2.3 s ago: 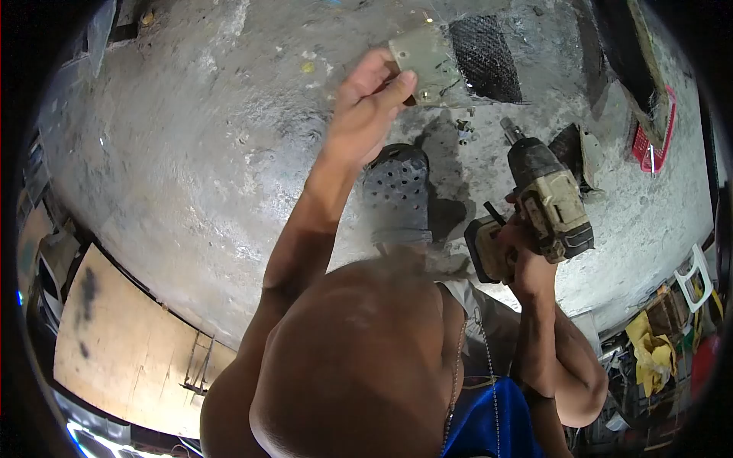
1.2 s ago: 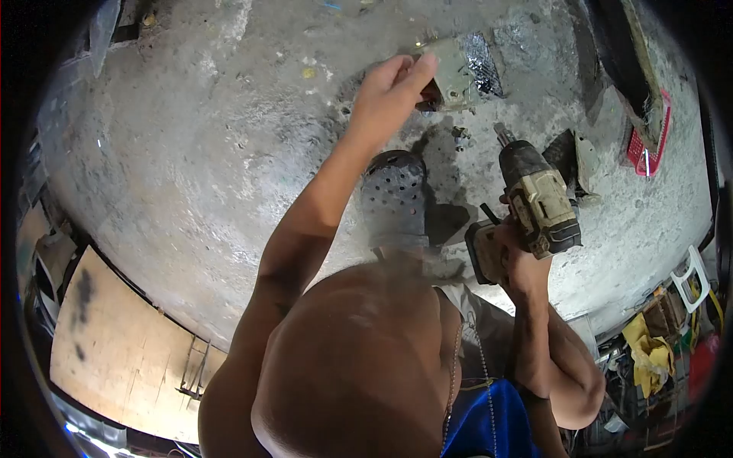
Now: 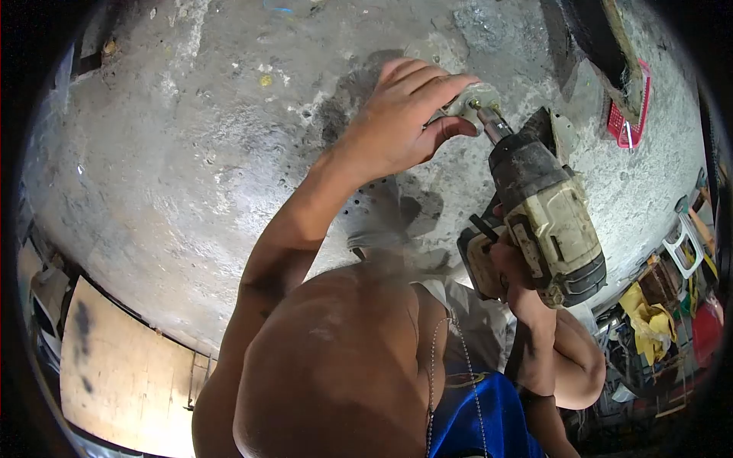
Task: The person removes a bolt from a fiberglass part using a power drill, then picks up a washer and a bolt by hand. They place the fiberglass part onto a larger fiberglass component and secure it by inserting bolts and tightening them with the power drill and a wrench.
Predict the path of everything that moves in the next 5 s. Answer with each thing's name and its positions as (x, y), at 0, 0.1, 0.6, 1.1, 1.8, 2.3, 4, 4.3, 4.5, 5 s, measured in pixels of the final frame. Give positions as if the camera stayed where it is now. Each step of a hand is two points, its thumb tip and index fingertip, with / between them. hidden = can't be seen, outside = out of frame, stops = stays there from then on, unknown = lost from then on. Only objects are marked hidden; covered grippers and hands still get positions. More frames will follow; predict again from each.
cordless power drill: (542, 220) (539, 219) (535, 224) (536, 232) (515, 187) (518, 186) (507, 186) (498, 183) (496, 185) (500, 180)
gray-green fiberglass mold part: (472, 101) (476, 108) (490, 124) (466, 98) (440, 77) (431, 74) (432, 53) (446, 79) (438, 39) (391, 17)
left hand: (466, 126)/(479, 80) (467, 130)/(483, 86) (471, 142)/(495, 105) (458, 125)/(475, 84) (434, 91)/(434, 58) (436, 101)/(441, 68) (403, 108)/(439, 91) (415, 101)/(446, 101) (443, 120)/(468, 82) (411, 76)/(435, 62)
right hand: (497, 255)/(497, 227) (499, 252)/(501, 217) (497, 243)/(500, 228) (493, 251)/(494, 236) (470, 215)/(475, 196) (480, 214)/(480, 202) (479, 210)/(484, 190) (475, 199)/(486, 179) stops

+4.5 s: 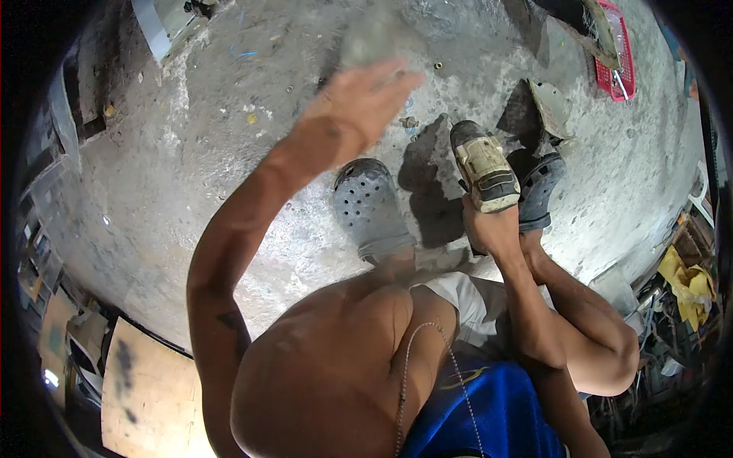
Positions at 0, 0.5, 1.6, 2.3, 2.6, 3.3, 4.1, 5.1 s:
cordless power drill: (484, 169) (490, 164) (453, 155) (419, 213) stops
gray-green fiberglass mold part: (376, 44) (333, 37) (367, 60) (325, 70) (373, 125) (384, 158) (381, 171) (374, 166)
left hand: (401, 118)/(420, 75) (369, 85)/(388, 65) (326, 59)/(317, 55) (283, 84)/(273, 102) (340, 109)/(327, 123) (354, 120)/(353, 121) (343, 142)/(338, 135) (340, 149)/(340, 131)
right hand: (467, 187)/(474, 171) (474, 188)/(480, 170) (457, 192)/(482, 153) (384, 129)/(396, 83) (410, 153)/(404, 125) (415, 165)/(411, 147) (403, 119)/(401, 108) (407, 94)/(400, 84)

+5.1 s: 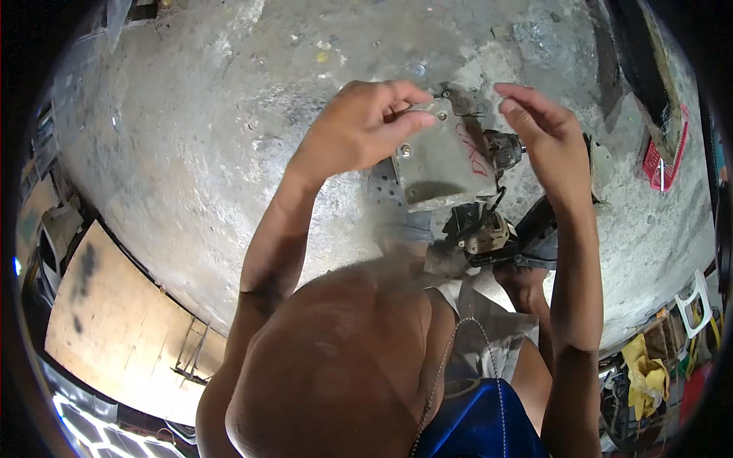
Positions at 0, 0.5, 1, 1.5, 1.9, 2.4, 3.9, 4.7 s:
cordless power drill: (490, 206) (490, 206) (490, 162) (551, 193) (585, 224) (549, 251) (550, 247) (546, 235)
gray-green fiberglass mold part: (444, 155) (463, 157) (452, 118) (434, 107) (441, 127) (438, 161) (468, 151) (454, 149)
left hand: (419, 123)/(422, 106) (434, 113)/(440, 94) (438, 137)/(433, 62) (425, 117)/(438, 46) (420, 69)/(460, 60) (434, 83)/(488, 101) (476, 111)/(477, 115) (445, 82)/(458, 96)
right hand: (507, 103)/(499, 90) (504, 125)/(499, 96) (485, 206)/(507, 175) (513, 220)/(526, 196) (558, 283)/(558, 242) (533, 272)/(541, 238) (519, 262)/(528, 233) (513, 267)/(518, 239)

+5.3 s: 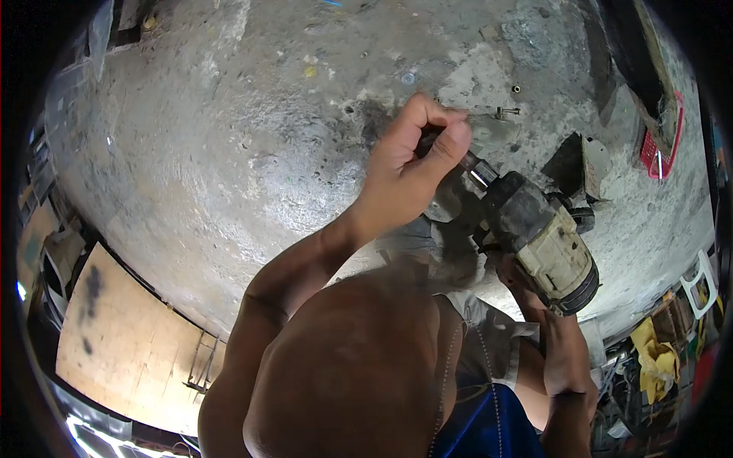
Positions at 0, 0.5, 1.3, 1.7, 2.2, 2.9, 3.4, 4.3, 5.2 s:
cordless power drill: (541, 240) (525, 214) (540, 194) (547, 194) (573, 228) (592, 230) (540, 236) (529, 260) (557, 284)
gray-green fiberglass mold part: (464, 160) (437, 136) (441, 142) (429, 135) (444, 135) (449, 112) (442, 154) (455, 184) (477, 203)
left hand: (456, 121)/(458, 129) (410, 84)/(422, 96) (395, 87)/(415, 86) (366, 79)/(398, 83) (475, 152)/(488, 105) (468, 158)/(472, 134) (399, 80)/(443, 81) (430, 111)/(465, 101) (456, 248)/(497, 119)
right hand: (511, 267)/(513, 243) (507, 245)/(512, 214) (509, 234)/(513, 207) (518, 231)/(518, 220) (536, 276)/(521, 226) (560, 274)/(555, 226) (505, 263)/(515, 233) (492, 265)/(508, 237) (501, 263)/(519, 238)

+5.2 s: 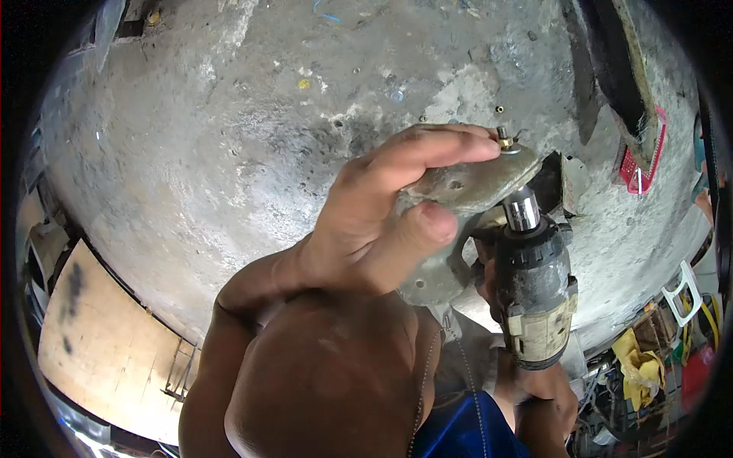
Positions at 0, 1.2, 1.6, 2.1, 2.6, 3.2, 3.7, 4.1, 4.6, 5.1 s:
cordless power drill: (534, 292) (616, 322) (619, 245) (591, 243) (591, 243) (588, 241) (585, 239) (616, 298) (615, 315) (603, 326)
gray-green fiberglass mold part: (458, 212) (558, 238) (567, 230) (593, 242) (570, 241) (551, 277) (581, 286) (560, 298) (556, 302) (559, 311)
silver combination wrench: (639, 180) (639, 180) (639, 180) (640, 175) (632, 240) (631, 246) (557, 336) (537, 340) (532, 346) (551, 262)
left hand: (439, 250)/(478, 139) (578, 222)/(585, 194) (577, 229)/(584, 164) (611, 214)/(601, 187) (589, 204)/(584, 193) (571, 247)/(576, 220) (564, 276)/(594, 273) (549, 292)/(542, 288) (535, 300)/(535, 310) (538, 314)/(538, 325)
right hand: (480, 274)/(498, 250) (592, 332)/(610, 305) (607, 249)/(622, 237) (644, 191)/(653, 182) (659, 258)/(663, 250) (639, 285)/(657, 262) (575, 249)/(595, 227) (600, 326)/(603, 305) (587, 328)/(586, 299) (584, 327)/(582, 292)

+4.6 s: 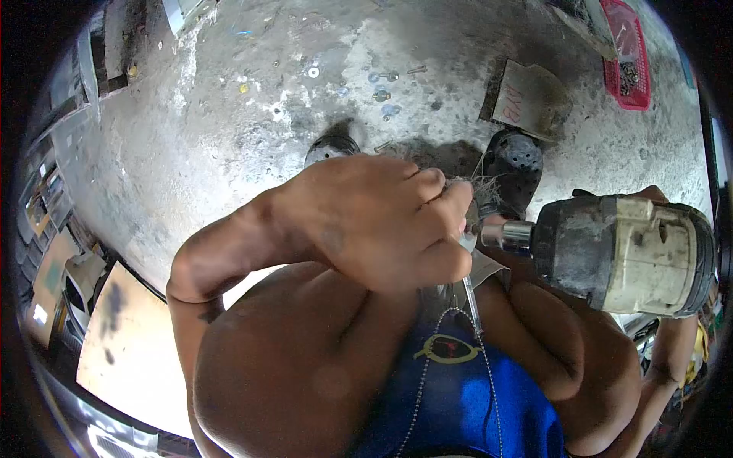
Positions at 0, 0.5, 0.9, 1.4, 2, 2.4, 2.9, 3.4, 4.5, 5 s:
cordless power drill: (616, 254) (594, 269) (583, 266) (554, 176) (539, 161) stops
gray-green fiberglass mold part: (467, 223) (475, 236) (470, 228) (450, 182) (434, 136) (432, 137) (460, 132) (446, 137) (442, 126) (436, 128)
silver combination wrench: (471, 295) (465, 175) (449, 89) (449, 89) (457, 85) (434, 103) (399, 132) (379, 108) (392, 156) (411, 149)
left hand: (437, 224)/(419, 232) (446, 243)/(432, 254) (439, 237)/(428, 248) (432, 189)/(460, 164) (432, 79)/(458, 75) (423, 59)/(424, 37) (440, 146)/(426, 147) (393, 81)/(383, 73) (439, 132)/(444, 148) (453, 143)/(451, 160)
right hand: (589, 280)/(581, 240) (579, 277)/(566, 227) (583, 274)/(564, 216) (563, 218)/(551, 191) (544, 201)/(534, 182) (544, 201)/(531, 181) (553, 195)/(546, 184) (552, 194)/(540, 178) (548, 197)/(537, 178) (546, 204)/(538, 189)

